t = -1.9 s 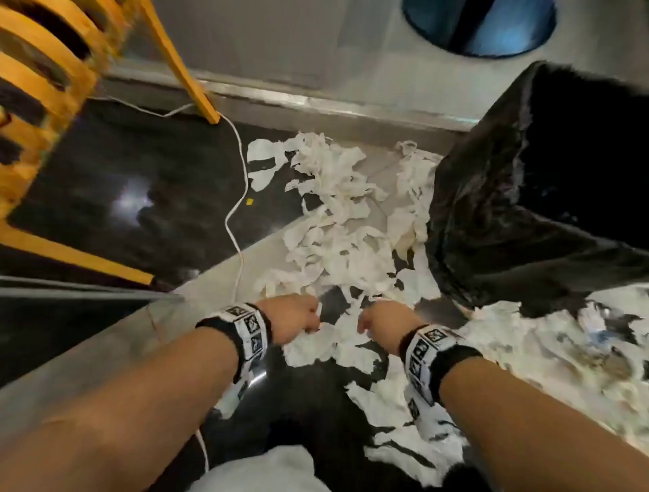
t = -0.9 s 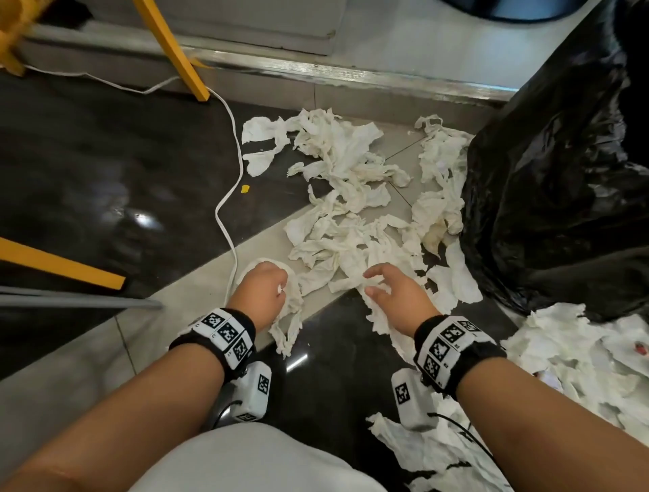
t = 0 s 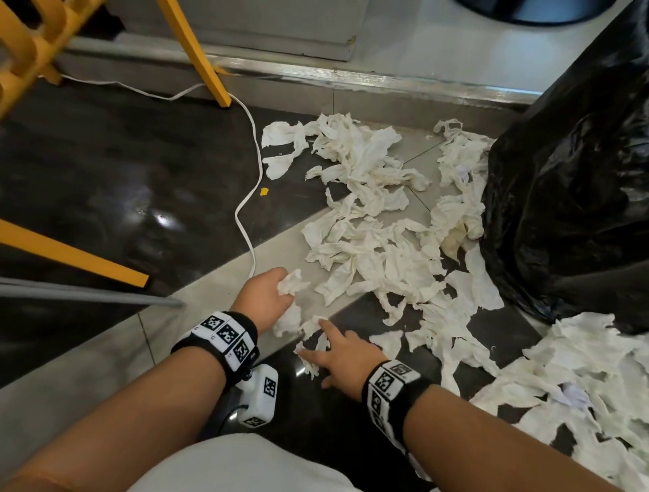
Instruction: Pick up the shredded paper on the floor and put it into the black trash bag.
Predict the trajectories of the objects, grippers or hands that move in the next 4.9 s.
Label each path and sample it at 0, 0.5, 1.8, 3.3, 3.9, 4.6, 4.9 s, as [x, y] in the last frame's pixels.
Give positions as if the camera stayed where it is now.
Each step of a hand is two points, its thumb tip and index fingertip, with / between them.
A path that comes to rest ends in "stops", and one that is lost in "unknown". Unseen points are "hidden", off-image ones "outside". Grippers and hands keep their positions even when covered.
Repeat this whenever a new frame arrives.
bunch of shredded white paper: [291, 294] [344, 295] [347, 291] [323, 322] [337, 288] outside hidden
bunch of shredded white paper: [390, 264] [390, 264] [416, 258] [407, 269] outside [648, 187] [648, 187]
left hand: [293, 291]/[289, 286] [330, 306]/[353, 272] [337, 296]/[333, 300] [312, 331]/[312, 325] [333, 301]/[337, 295] outside [640, 104]/[630, 93]
right hand: [329, 376]/[301, 350] [391, 334]/[378, 323] [431, 275]/[422, 255] [416, 283]/[424, 283] outside outside outside

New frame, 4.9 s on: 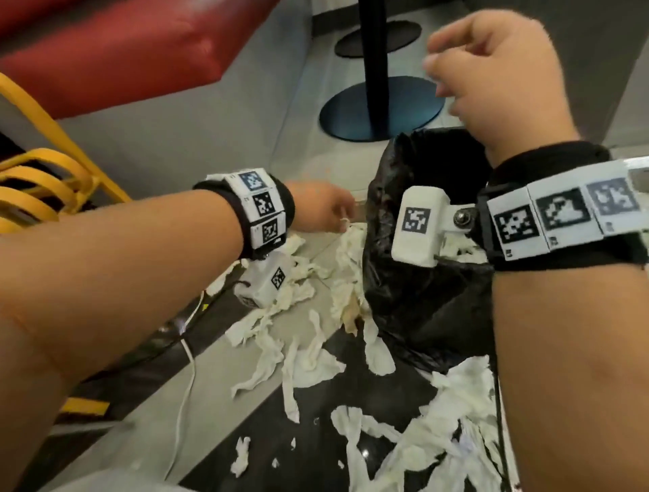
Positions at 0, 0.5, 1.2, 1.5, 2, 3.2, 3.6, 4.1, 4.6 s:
bunch of shredded white paper: [262, 350] [262, 350] [255, 362] [266, 354] [250, 348] [249, 278] [394, 111] hidden hidden
bunch of stained shredded paper: [348, 302] [348, 302] [348, 302] [348, 302] [348, 302] [441, 106] [439, 239] hidden hidden
left hand: [346, 225]/[353, 214] [233, 448]/[276, 382] [254, 353]/[252, 356] [259, 334]/[270, 325] [250, 350]/[247, 340] [252, 286]/[254, 262] [406, 86]/[390, 63] [463, 287]/[463, 266] [231, 231]/[232, 228]
right hand: [432, 53]/[423, 41] [278, 404]/[290, 364] [310, 312]/[308, 321] [303, 318]/[302, 315] [339, 326]/[336, 299] [474, 4]/[466, 45] [461, 167]/[476, 163] [475, 100]/[470, 107] [278, 171]/[276, 174]

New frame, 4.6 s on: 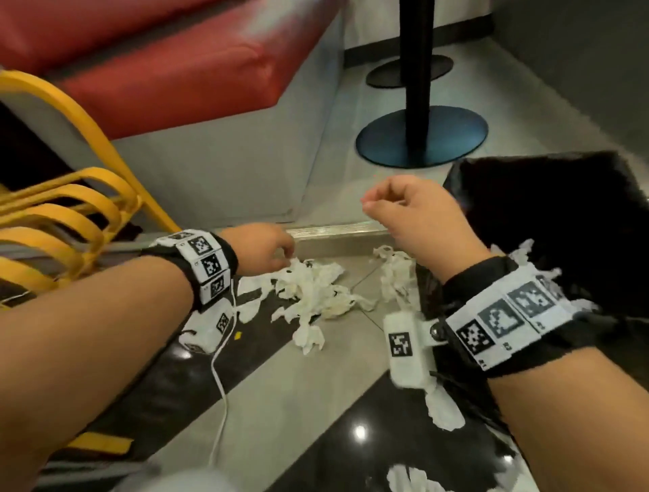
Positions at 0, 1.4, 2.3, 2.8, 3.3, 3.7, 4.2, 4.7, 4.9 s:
bunch of shredded white paper: [309, 287] [282, 295] [266, 338] [269, 344] [257, 323] [263, 292] [274, 288] [304, 294] [290, 299]
bunch of shredded white paper: [345, 302] [316, 338] [310, 319] [309, 334] [324, 338] [331, 343] [355, 326] [402, 363] [412, 382]
left hand: [290, 261]/[289, 257] [282, 302]/[278, 295] [273, 345]/[266, 330] [263, 355]/[261, 350] [253, 329]/[249, 325] [258, 298]/[261, 280] [268, 301]/[269, 299] [296, 304]/[292, 305] [282, 310]/[279, 310]
right hand: [366, 199]/[363, 202] [307, 356]/[308, 346] [291, 329]/[312, 327] [315, 331]/[309, 325] [331, 339]/[323, 329] [328, 341]/[330, 339] [344, 325]/[345, 325] [393, 364]/[400, 351] [404, 377]/[419, 369]

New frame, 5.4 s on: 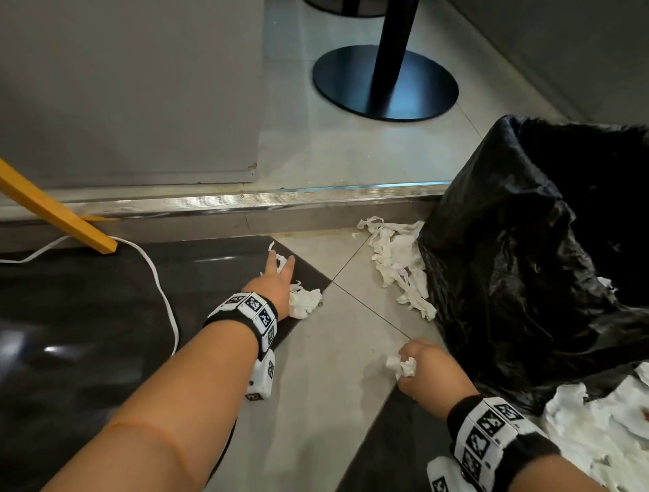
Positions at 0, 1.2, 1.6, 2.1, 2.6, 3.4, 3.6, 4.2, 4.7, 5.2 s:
bunch of shredded white paper: [303, 300] [452, 204] outside outside hidden hidden hidden hidden hidden hidden
bunch of shredded white paper: [402, 367] outside outside outside hidden hidden hidden hidden hidden hidden
bunch of shredded white paper: [400, 260] [400, 260] [400, 260] [400, 260] [403, 243] [300, 298] [270, 315] [188, 320] [272, 272] [415, 139]
strip of torn white paper: hidden hidden hidden hidden [386, 224] [386, 224] [382, 225] [344, 261] [385, 247] outside
left hand: [276, 306]/[291, 258] [451, 199]/[434, 199] outside [519, 193]/[497, 179] [414, 299]/[424, 261] [294, 282]/[298, 276] [273, 304]/[259, 301] [186, 308]/[183, 302] [263, 269]/[274, 265] [428, 87]/[414, 113]
right hand: [400, 376]/[399, 368] outside outside outside [622, 263]/[618, 248] [394, 280]/[386, 262] [382, 256]/[380, 233] [351, 273]/[346, 269] [370, 246]/[371, 242] outside

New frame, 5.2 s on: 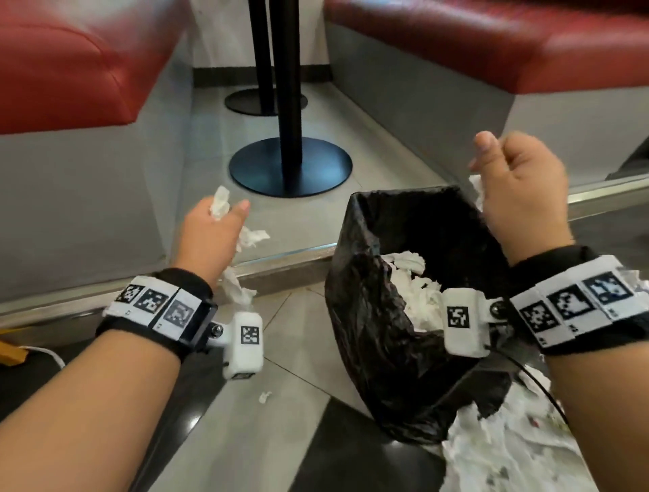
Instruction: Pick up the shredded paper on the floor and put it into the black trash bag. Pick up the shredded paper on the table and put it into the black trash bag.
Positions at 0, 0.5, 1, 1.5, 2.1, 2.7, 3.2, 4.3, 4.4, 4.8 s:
bunch of shredded white paper: [235, 238] [490, 177] [433, 292] hidden hidden hidden hidden hidden hidden hidden
left hand: [245, 199]/[236, 219] [550, 123]/[513, 129] [268, 388]/[280, 374] [282, 337]/[281, 338] [419, 254]/[412, 258] outside outside outside outside outside
right hand: [476, 132]/[473, 164] [494, 248]/[492, 229] [490, 252]/[488, 240] [495, 297]/[491, 292] [487, 333]/[484, 335] outside outside outside outside outside

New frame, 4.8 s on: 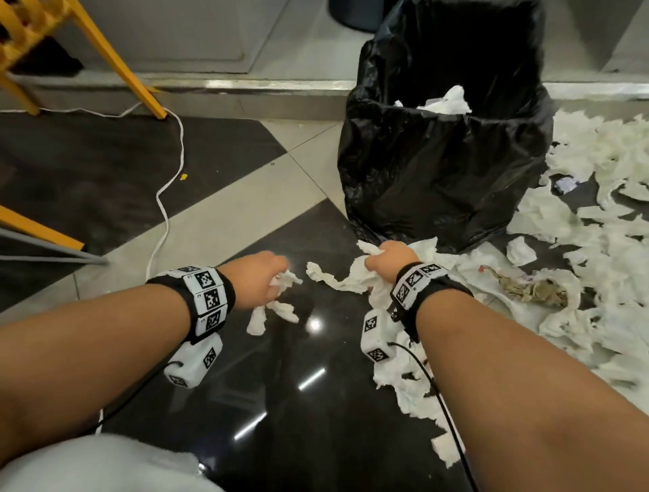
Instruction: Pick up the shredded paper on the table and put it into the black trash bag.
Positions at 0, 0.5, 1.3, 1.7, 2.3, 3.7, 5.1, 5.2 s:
bunch of shredded white paper: [276, 299] [360, 276] [371, 271] [350, 265] [375, 293] [329, 183] [414, 94] [414, 94]
bunch of shredded white paper: [370, 274] [413, 288] [414, 296] [389, 290] [407, 301] [379, 281] outside [443, 30]
left hand: [277, 290]/[280, 274] [350, 266]/[358, 261] [362, 274]/[364, 270] [348, 268]/[344, 257] [354, 326]/[377, 293] [326, 165]/[337, 165] [319, 212]/[323, 199] [336, 221]/[339, 210]
right hand: [368, 262]/[374, 261] [431, 284]/[433, 270] [435, 265]/[420, 247] [388, 301]/[388, 288] [398, 293]/[405, 278] [389, 300]/[395, 295] outside [444, 41]/[465, 2]

